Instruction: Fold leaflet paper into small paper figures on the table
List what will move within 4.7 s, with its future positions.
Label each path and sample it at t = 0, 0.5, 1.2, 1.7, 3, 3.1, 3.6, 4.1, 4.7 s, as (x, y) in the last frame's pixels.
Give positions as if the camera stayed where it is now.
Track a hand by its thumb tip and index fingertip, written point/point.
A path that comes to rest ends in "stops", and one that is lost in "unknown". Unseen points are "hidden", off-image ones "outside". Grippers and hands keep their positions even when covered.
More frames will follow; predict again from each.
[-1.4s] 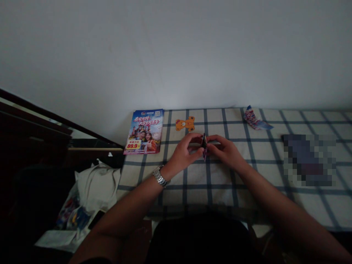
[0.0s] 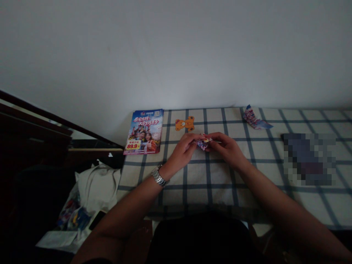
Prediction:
small folded leaflet paper boat: (203, 144) (203, 143) (203, 142) (202, 145) (202, 147) (203, 149) (203, 152) (203, 152) (202, 149)
left hand: (197, 143)/(205, 140) (203, 146)/(203, 142) (203, 146)/(201, 133) (201, 141)/(200, 141) (201, 142)/(199, 145) (202, 144)/(200, 147) (205, 148)/(204, 147) (204, 146)/(202, 148) (200, 141)/(199, 142)
right hand: (209, 142)/(205, 138) (206, 145)/(205, 141) (203, 150)/(205, 141) (203, 152)/(202, 144) (204, 151)/(203, 151) (205, 149)/(203, 151) (205, 148)/(206, 154) (205, 147)/(206, 156) (204, 149)/(204, 155)

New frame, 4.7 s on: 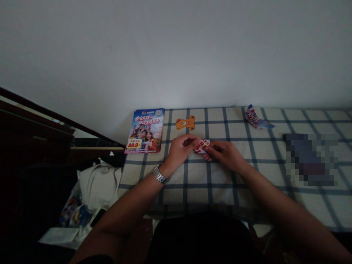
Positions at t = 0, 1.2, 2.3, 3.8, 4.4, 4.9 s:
small folded leaflet paper boat: (202, 148) (209, 145) (207, 148) (205, 144) (204, 145) (203, 141)
left hand: (201, 140)/(200, 141) (205, 146)/(204, 146) (203, 147)/(204, 147) (203, 146)/(204, 145) (202, 144)/(202, 143) (196, 140)/(195, 138)
right hand: (205, 149)/(205, 154) (207, 148)/(207, 149) (209, 143)/(207, 147) (207, 147)/(205, 144) (209, 145)/(206, 143) (213, 140)/(211, 137)

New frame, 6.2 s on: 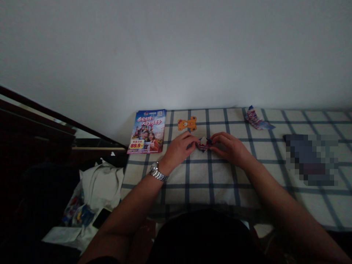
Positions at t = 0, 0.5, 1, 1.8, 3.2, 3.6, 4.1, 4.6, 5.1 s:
left hand: (195, 144)/(199, 144) (200, 150)/(202, 146) (199, 152)/(198, 147) (200, 148)/(202, 146) (202, 145)/(203, 142) (202, 144)/(201, 141) (203, 144)/(202, 144) (207, 150)/(206, 145) (206, 148)/(206, 148)

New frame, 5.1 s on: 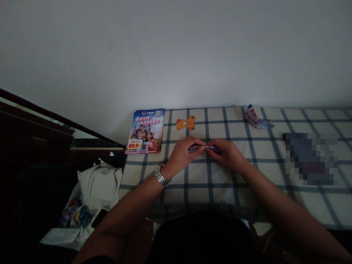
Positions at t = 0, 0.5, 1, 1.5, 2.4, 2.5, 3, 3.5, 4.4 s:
right hand: (207, 151)/(208, 151) (208, 148)/(208, 148) (210, 147)/(209, 148) (208, 148)/(207, 148) (212, 145)/(211, 146) (212, 145)/(211, 146) (212, 145)/(211, 146) (210, 147)/(209, 147) (208, 147)/(206, 147)

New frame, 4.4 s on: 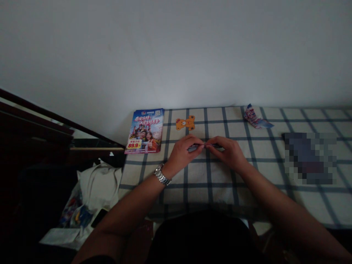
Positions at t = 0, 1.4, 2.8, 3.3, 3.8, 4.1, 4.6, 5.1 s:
small folded leaflet paper boat: (205, 146) (205, 146) (200, 137) (207, 138) stops
left hand: (203, 146)/(203, 147) (203, 146)/(203, 146) (195, 140)/(195, 139) (206, 148)/(206, 143) (204, 146)/(205, 140) stops

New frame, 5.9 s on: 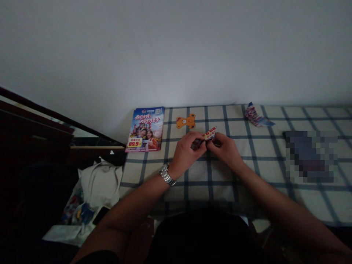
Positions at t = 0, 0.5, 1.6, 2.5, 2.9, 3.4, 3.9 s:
right hand: (208, 143)/(209, 144) (207, 140)/(206, 140) (208, 142)/(207, 142) (207, 142)/(207, 140) (208, 142)/(206, 141) (206, 141)/(206, 139) (207, 140)/(211, 134)

